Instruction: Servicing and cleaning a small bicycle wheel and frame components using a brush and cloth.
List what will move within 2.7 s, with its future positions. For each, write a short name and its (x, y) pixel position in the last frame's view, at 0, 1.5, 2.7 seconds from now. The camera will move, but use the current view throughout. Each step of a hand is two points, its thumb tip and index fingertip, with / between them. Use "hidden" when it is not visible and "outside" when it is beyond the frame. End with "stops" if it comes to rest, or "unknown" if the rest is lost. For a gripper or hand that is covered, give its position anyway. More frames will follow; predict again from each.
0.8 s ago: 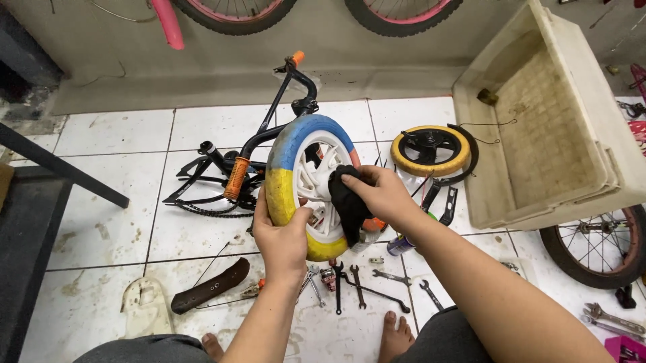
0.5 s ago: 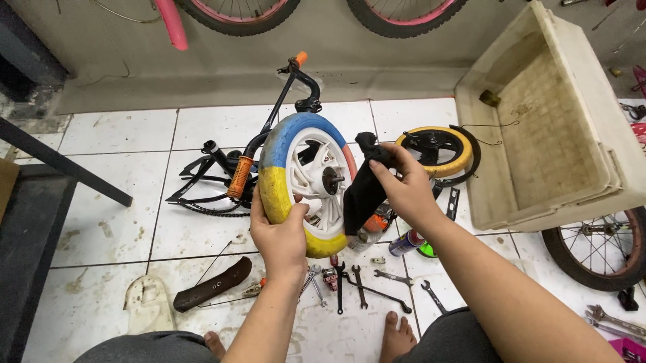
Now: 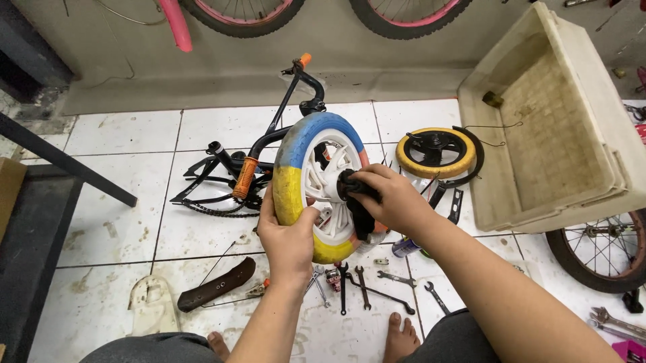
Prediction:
small wheel with multicolored tire and white spokes: (323, 187) (318, 180) (304, 178)
left hand: (317, 216)/(276, 180) (299, 209)/(269, 194) (302, 213)/(256, 184)
right hand: (355, 194)/(351, 178) (345, 198)/(345, 180) (345, 216)/(343, 200)

